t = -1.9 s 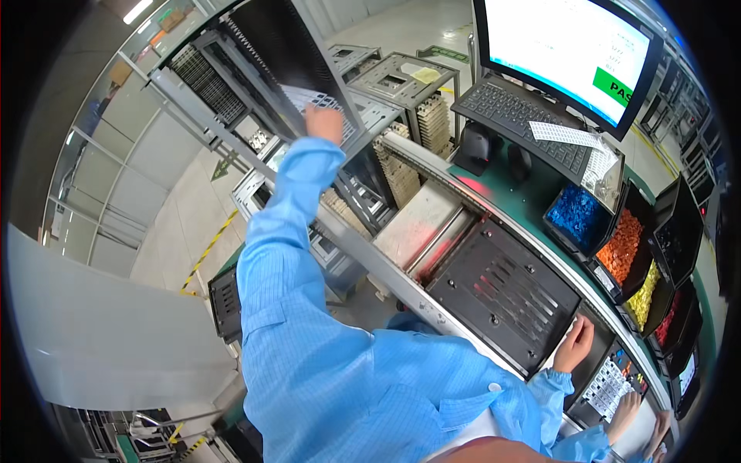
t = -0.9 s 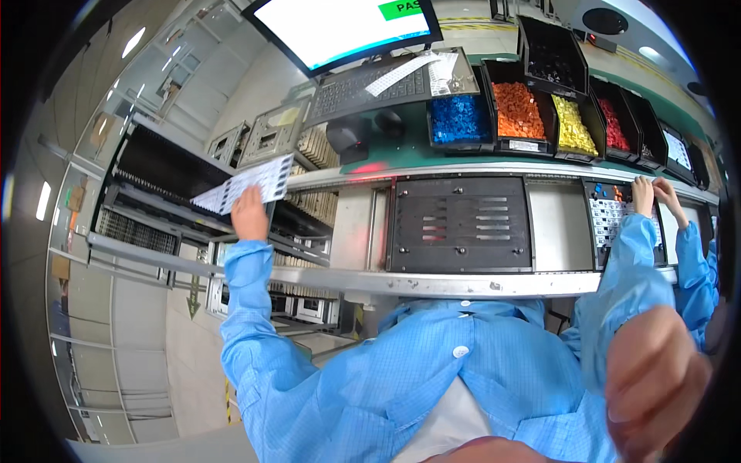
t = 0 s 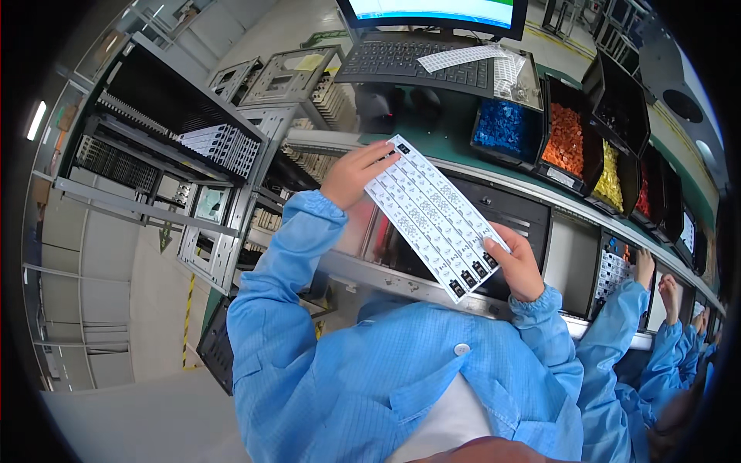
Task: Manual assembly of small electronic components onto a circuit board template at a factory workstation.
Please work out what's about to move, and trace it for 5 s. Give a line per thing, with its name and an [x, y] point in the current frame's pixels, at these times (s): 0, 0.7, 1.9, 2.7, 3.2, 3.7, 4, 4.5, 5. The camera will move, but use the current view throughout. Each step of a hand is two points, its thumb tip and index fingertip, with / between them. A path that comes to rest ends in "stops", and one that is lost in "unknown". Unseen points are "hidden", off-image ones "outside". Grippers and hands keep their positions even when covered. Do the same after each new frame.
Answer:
white circuit board panel: [435, 218] [413, 194] [477, 235] [430, 215] [435, 211] [436, 214] [446, 222] stops
left hand: [383, 177]/[397, 156] [357, 160]/[369, 147] [408, 210]/[420, 182] [361, 196]/[375, 171] [375, 184]/[381, 168] [380, 180]/[385, 164] [386, 185]/[391, 170] [441, 204]/[444, 190] [440, 255]/[461, 227]
right hand: [484, 243]/[475, 224] [495, 225]/[482, 199] [532, 268]/[542, 255] [466, 270]/[479, 242] [468, 262]/[479, 236] [467, 265]/[480, 240] [497, 228]/[503, 211] [511, 224]/[518, 206] [494, 265]/[501, 251]

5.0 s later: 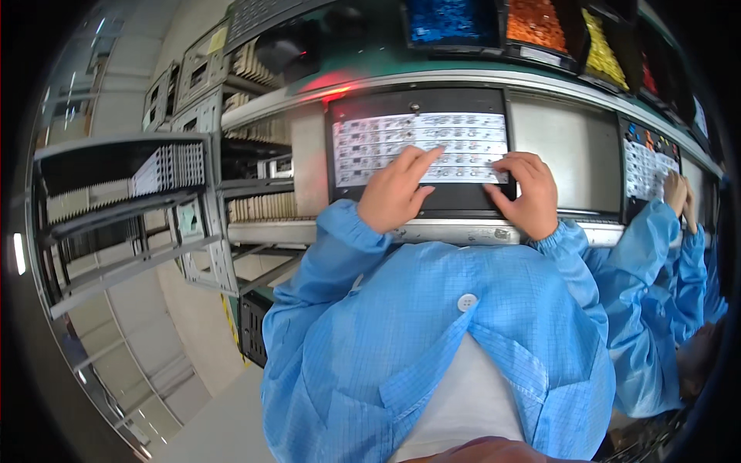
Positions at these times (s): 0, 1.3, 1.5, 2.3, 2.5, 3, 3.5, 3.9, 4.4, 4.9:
handful of small yellow components: hidden hidden [585, 47] [505, 113] [470, 131] [468, 128] [470, 144] [473, 140] [470, 129] [461, 129]
left hand: [428, 191]/[441, 151] [353, 176]/[350, 145] [360, 175]/[358, 151] [455, 97]/[492, 110] [445, 102]/[479, 111] [447, 102]/[479, 111] [462, 135]/[475, 137] [469, 139]/[481, 137] [460, 128]/[472, 119] [458, 130]/[468, 121]
right hand: [496, 184]/[500, 167] [601, 63]/[604, 58] [580, 50]/[584, 42] [497, 118]/[490, 109] [476, 129]/[465, 116] [489, 120]/[480, 103] [649, 72]/[654, 68] [635, 65]/[637, 60] [648, 62]/[643, 57] [660, 68]/[648, 54]

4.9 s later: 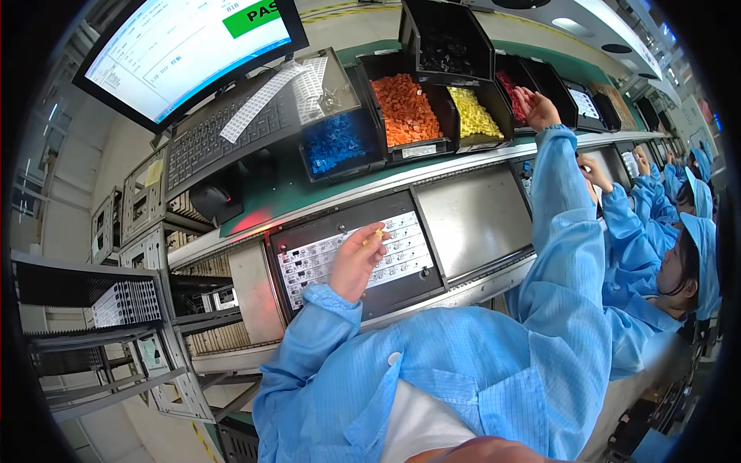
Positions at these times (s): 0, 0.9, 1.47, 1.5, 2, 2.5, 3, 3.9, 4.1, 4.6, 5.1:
handful of small yellow components: [377, 234] [369, 227] [353, 231] [353, 231] hidden hidden hidden [348, 227] [350, 233] [347, 233] [351, 238]
handful of small red components: [527, 104] hidden hidden hidden [376, 211] [374, 212] [374, 209] [379, 211] stops
left hand: [375, 236]/[382, 225] [367, 231]/[370, 223] [359, 227]/[357, 224] [360, 228]/[358, 225] [362, 231]/[361, 228] [361, 231]/[361, 228] [361, 234]/[363, 231] [352, 222]/[356, 216] [347, 219]/[359, 222] [363, 227]/[366, 218] [366, 234]/[368, 230]
right hand: [535, 91]/[521, 86] [404, 202]/[397, 206] [376, 225]/[374, 216] [377, 224]/[375, 215] [377, 216]/[374, 206] [379, 225]/[375, 218] [383, 220]/[381, 213] [392, 228]/[388, 219] [400, 234]/[396, 226] [396, 229]/[390, 219] [388, 235]/[385, 228]

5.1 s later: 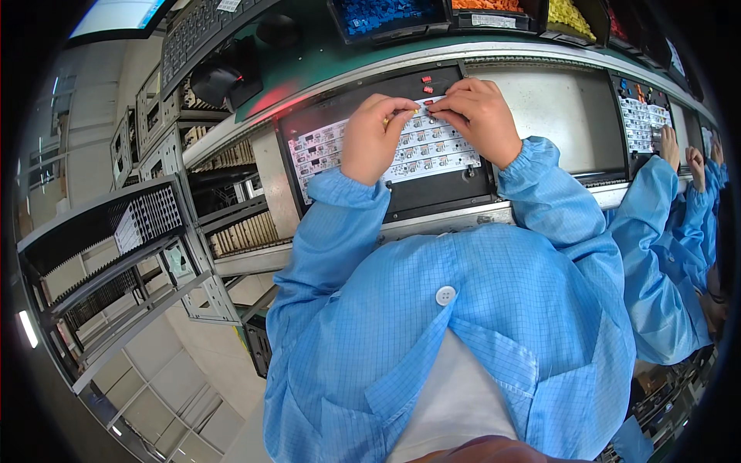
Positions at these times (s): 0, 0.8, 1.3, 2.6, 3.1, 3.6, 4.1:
handful of small yellow components: [389, 118] hidden hidden [382, 125] [381, 125] [403, 125] [425, 126]
left hand: [410, 115]/[413, 110] [414, 119]/[411, 115] [416, 122]/[414, 116] [411, 120]/[414, 109] [411, 121]/[411, 110] [413, 125]/[413, 110] [426, 131]/[427, 126]
right hand: [440, 118]/[436, 109] [461, 94]/[459, 85] [456, 100]/[458, 89] [451, 127]/[448, 120] [453, 127]/[449, 120] [452, 122]/[448, 114] [452, 92]/[446, 82]

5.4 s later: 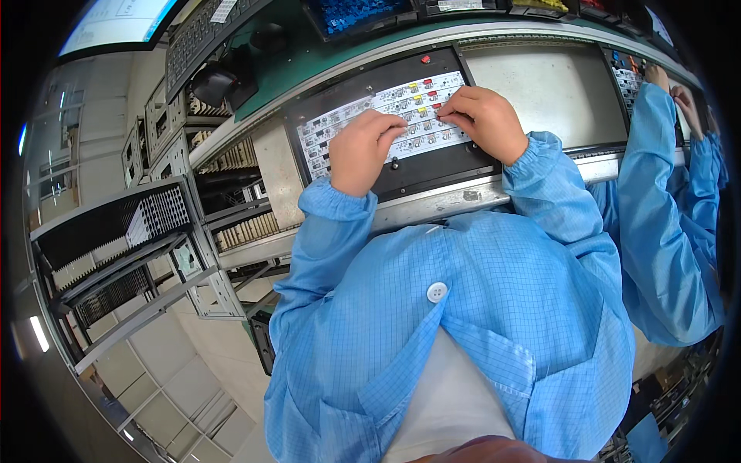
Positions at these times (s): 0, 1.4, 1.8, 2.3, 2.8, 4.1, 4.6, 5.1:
handful of small yellow components: hidden hidden hidden hidden [400, 116] [415, 127] hidden hidden
handful of small red components: [425, 59] [425, 59] [425, 59] [425, 59] [430, 58] [454, 131] stops
left hand: [403, 133]/[401, 126] [425, 123]/[428, 121] unknown
right hand: [448, 118]/[446, 112] [452, 117]/[449, 111] [452, 118]/[450, 111] [459, 120]/[452, 115] [438, 57]/[436, 51] [467, 134]/[461, 129] [474, 117]/[469, 109] [473, 117]/[468, 109]

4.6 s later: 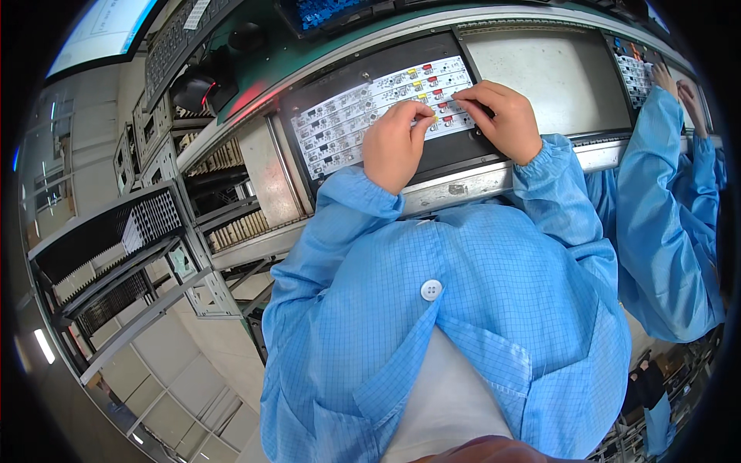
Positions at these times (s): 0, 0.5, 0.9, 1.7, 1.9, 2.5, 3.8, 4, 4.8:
left hand: [432, 123]/[427, 118] [430, 127]/[426, 122] [430, 128]/[428, 124] [349, 125]/[350, 111] [348, 124]/[348, 111] [348, 117]/[348, 107] [396, 107]/[393, 99] [392, 103]/[389, 95] [391, 98]/[393, 88]

